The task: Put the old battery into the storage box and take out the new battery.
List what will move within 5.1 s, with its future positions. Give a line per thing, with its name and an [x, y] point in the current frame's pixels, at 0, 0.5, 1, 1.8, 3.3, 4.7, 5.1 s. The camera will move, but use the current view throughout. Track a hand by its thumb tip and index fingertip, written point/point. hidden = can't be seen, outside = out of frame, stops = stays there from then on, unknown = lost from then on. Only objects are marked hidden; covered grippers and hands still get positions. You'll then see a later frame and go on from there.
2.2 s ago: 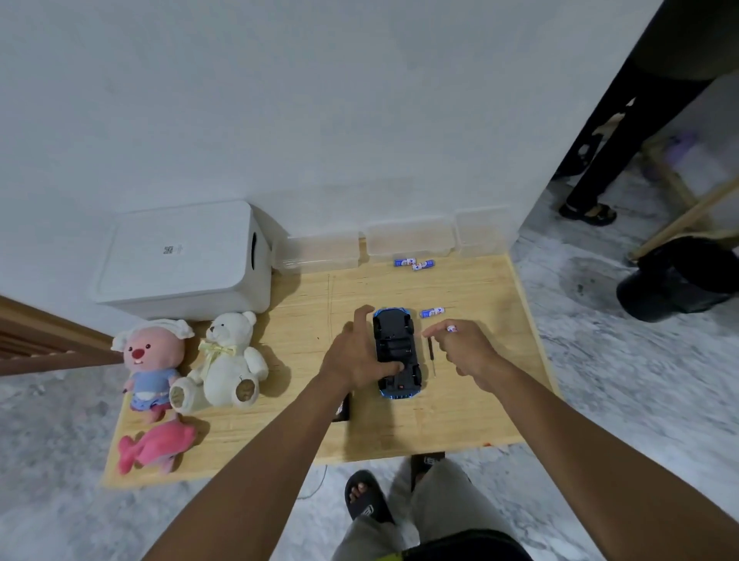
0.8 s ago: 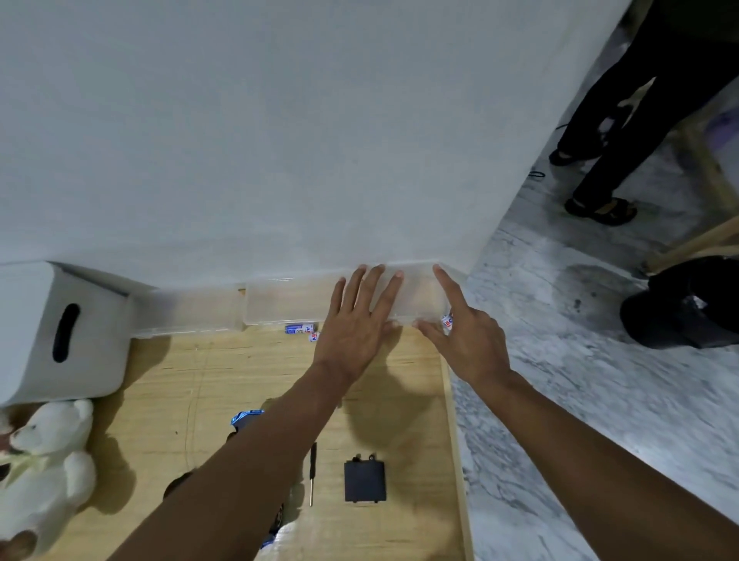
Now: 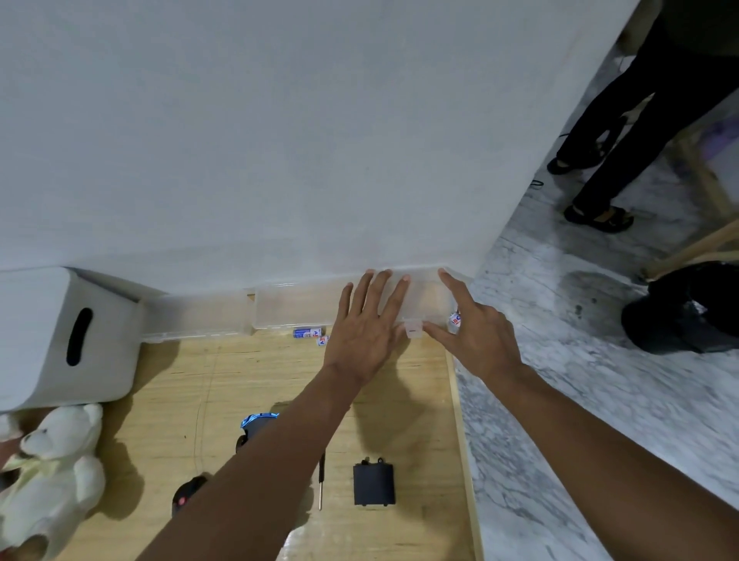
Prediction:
small clear lidded storage box: [423, 301] [418, 297] [414, 292] [414, 287] [417, 291] [413, 303] [409, 301]
blue and white AA battery: [456, 318] [458, 322] [456, 325] hidden [422, 288] stops
left hand: [401, 319]/[398, 278] [389, 283]/[381, 261] [412, 320]/[384, 259] [408, 319]/[381, 260] [403, 317]/[380, 262] [399, 326]/[385, 294] [400, 328]/[388, 293]
right hand: [423, 321]/[446, 268] [419, 324]/[465, 269] [419, 325]/[463, 270] [397, 281]/[417, 290] [456, 309]/[438, 281] [421, 329]/[428, 306] [423, 329]/[430, 305]

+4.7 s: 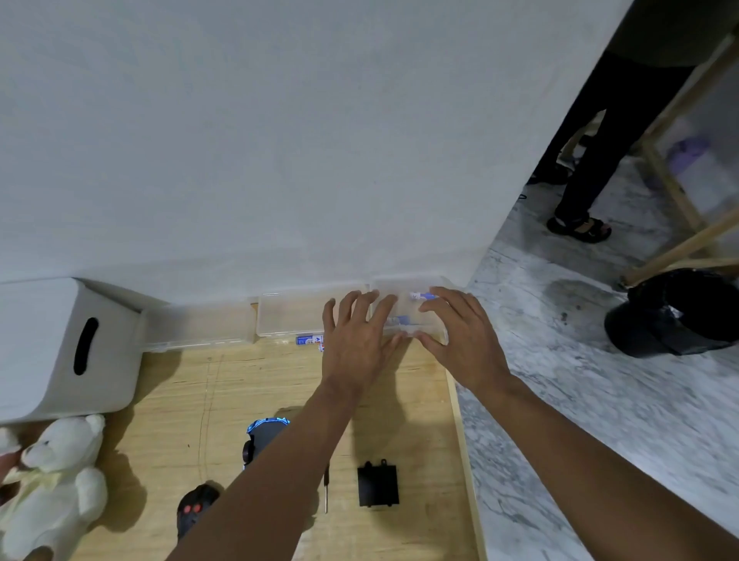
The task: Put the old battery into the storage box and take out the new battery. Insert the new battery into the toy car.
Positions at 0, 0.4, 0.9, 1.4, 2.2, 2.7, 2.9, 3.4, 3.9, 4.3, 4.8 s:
blue toy car: [267, 440] [267, 440] [267, 440] [284, 472] [273, 436] [272, 430] [268, 430] [266, 436] [263, 434] [259, 430] [255, 425]
blue and white AA battery: [309, 339] [309, 339] [309, 339] [309, 339] [309, 339] [303, 341] [306, 358] [315, 418] [268, 422] [234, 420] [235, 427]
blue and white AA battery: [321, 347] [321, 347] [321, 347] [321, 347] [329, 361] hidden hidden hidden hidden [272, 422] [276, 437]
left hand: [399, 331]/[385, 300] [400, 332]/[388, 299] [250, 445]/[246, 394] [262, 544]/[263, 429] [248, 487]/[246, 389] [250, 478]/[245, 381] [246, 476]/[240, 381] [244, 485]/[242, 388] [231, 492]/[232, 390] [222, 499]/[212, 388] [218, 494]/[199, 385]
right hand: [419, 333]/[426, 311] [421, 333]/[428, 310] [336, 432]/[332, 419] [331, 430]/[316, 406] [359, 395]/[347, 371] [314, 359]/[309, 333] [322, 368]/[315, 355] [307, 425]/[314, 413] [256, 437]/[255, 419] [215, 444]/[235, 434] [216, 441]/[240, 437]

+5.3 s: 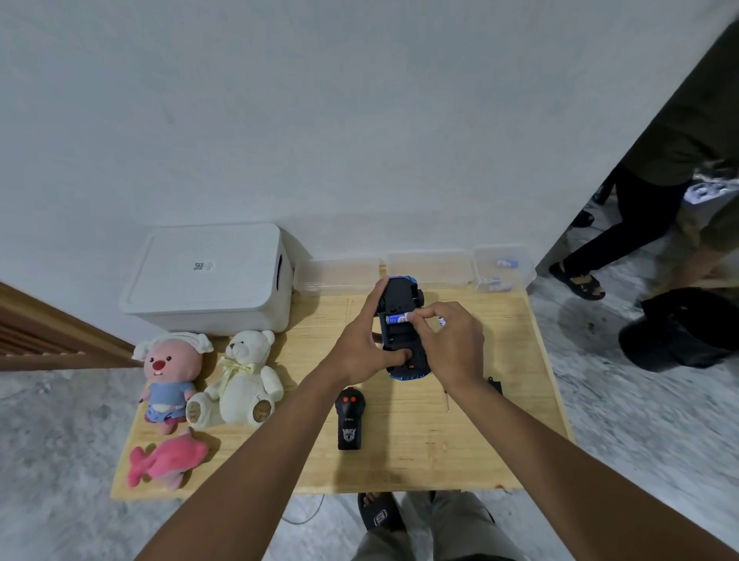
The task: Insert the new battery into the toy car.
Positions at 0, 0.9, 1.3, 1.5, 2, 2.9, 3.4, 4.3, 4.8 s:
blue and white AA battery: [398, 318] [405, 321] [401, 317] [402, 315] [401, 314] [414, 317] [411, 319] [410, 321] [405, 327]
blue and white AA battery: [441, 322] [442, 308] [412, 307] [410, 315] [408, 323] [415, 327] [409, 329] [412, 331] [406, 338]
blue and white AA battery: hidden hidden [446, 317] [442, 317] [449, 317] [462, 316] [436, 330] [414, 341] [405, 347]
left hand: [405, 357]/[390, 280] [407, 358]/[394, 282] [414, 356]/[398, 274] [413, 357]/[397, 273] [408, 355]/[397, 271] [417, 355]/[398, 276] [416, 358]/[400, 277] [420, 359]/[394, 281] [408, 370]/[391, 288]
right hand: [413, 314]/[415, 317] [425, 309]/[432, 304] [404, 317]/[407, 302] [401, 324]/[402, 311] [396, 327]/[397, 315] [455, 325]/[435, 299] [427, 333]/[416, 319] [422, 341]/[429, 339] [418, 341]/[423, 340]

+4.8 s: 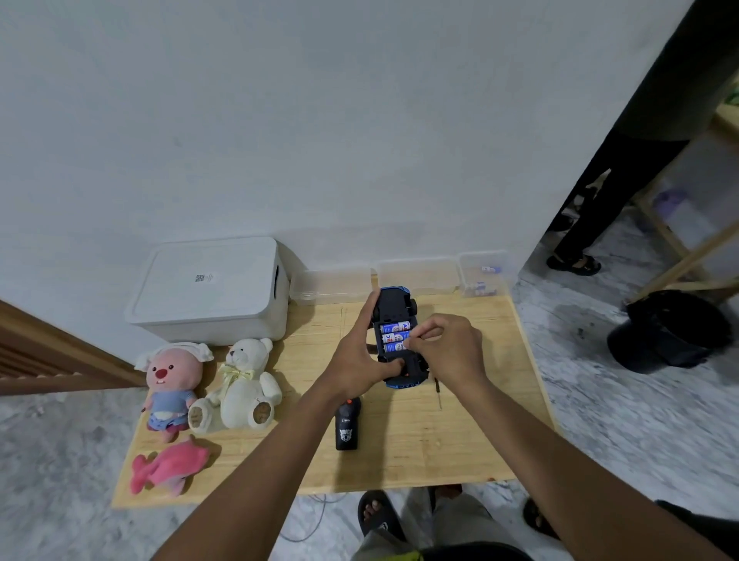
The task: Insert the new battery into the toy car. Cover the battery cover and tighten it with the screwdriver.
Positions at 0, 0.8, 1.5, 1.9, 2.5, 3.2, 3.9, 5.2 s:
blue toy car: [398, 338] [413, 362] [412, 352] [410, 354] [411, 352] [407, 345] [401, 346] [405, 325]
black battery cover: [478, 388] [479, 389] [422, 341] [416, 348] [414, 345] [407, 338] [404, 334] [406, 314]
small black-handled screwdriver: [438, 391] [438, 391] hidden hidden hidden hidden [437, 374] [422, 273]
blue and white AA battery: [395, 327] [411, 353] [399, 342] hidden hidden hidden hidden hidden
blue and white AA battery: [396, 337] [412, 361] [399, 351] hidden hidden hidden hidden hidden
blue and white AA battery: [396, 346] [413, 370] [401, 360] hidden hidden hidden hidden hidden
left hand: [400, 367]/[381, 291] [411, 387]/[400, 322] [413, 382]/[400, 308] [413, 382]/[399, 309] [411, 379]/[398, 306] [408, 374]/[392, 301] [401, 370]/[387, 302] [401, 342]/[391, 280]
right hand: [408, 340]/[412, 338] [475, 405]/[475, 378] [419, 363]/[417, 331] [412, 366]/[408, 334] [408, 360]/[406, 330] [403, 350]/[413, 330] [438, 382]/[443, 381] [423, 280]/[420, 274]

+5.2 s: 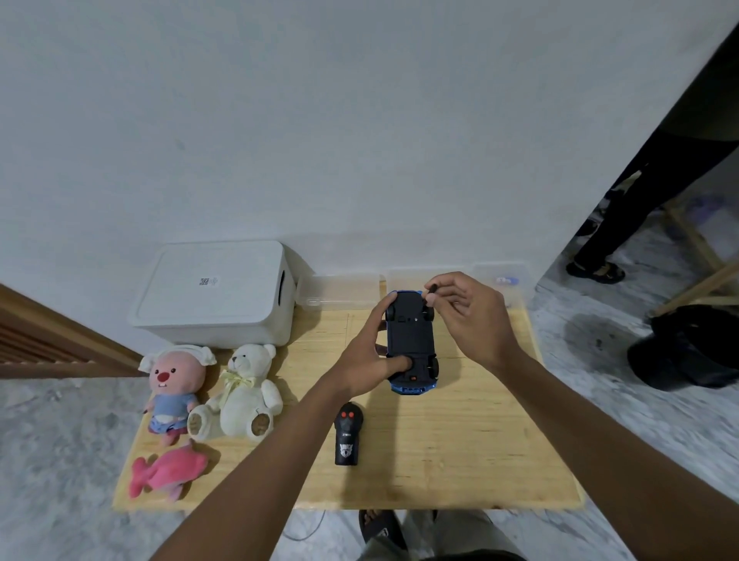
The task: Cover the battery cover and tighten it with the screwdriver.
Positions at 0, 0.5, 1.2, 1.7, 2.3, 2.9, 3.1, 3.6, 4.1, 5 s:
small black-handled screwdriver: [431, 291] [431, 292] [432, 292] [431, 292] [432, 295] [431, 297] [427, 295] [426, 299] [422, 298] [412, 292]
right hand: [432, 297]/[429, 291] [431, 298]/[429, 291] [433, 299]/[431, 291] [432, 299]/[430, 291] [432, 302]/[430, 294] [423, 293]/[434, 293] [426, 293]/[418, 284] [420, 299]/[412, 286] [417, 296]/[411, 287] [417, 287]/[410, 281]

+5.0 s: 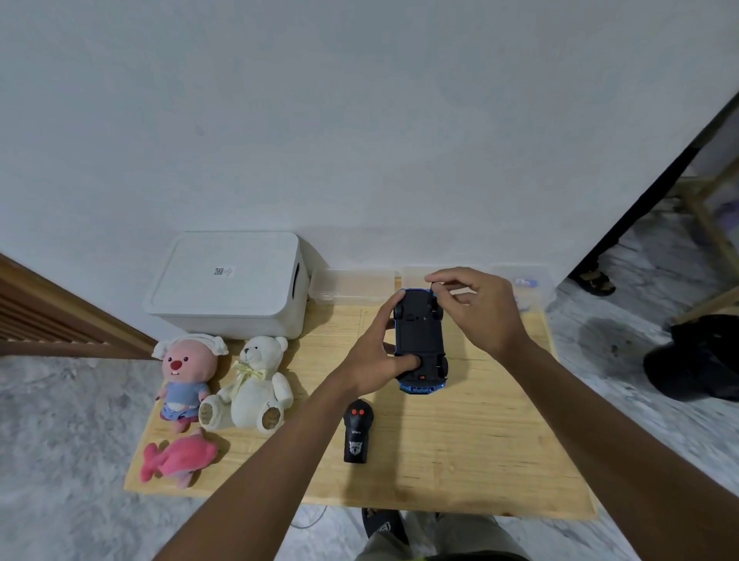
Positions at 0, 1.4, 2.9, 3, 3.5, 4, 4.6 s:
blue toy car: [420, 340] [413, 335] [407, 330] [411, 335] [433, 367] [433, 376] [430, 373]
small black-handled screwdriver: [432, 293] [456, 300] hidden hidden hidden hidden hidden
left hand: [415, 360]/[407, 292] [410, 356]/[400, 287] [390, 319]/[397, 293] [397, 321]/[399, 296] [432, 360]/[422, 326] [425, 371]/[415, 344] [343, 303]/[342, 274]
right hand: [437, 288]/[430, 281] [454, 267]/[448, 266] [423, 337]/[415, 300] [422, 336]/[420, 303] [446, 380]/[449, 350] [444, 384]/[445, 359] [388, 303]/[380, 277]

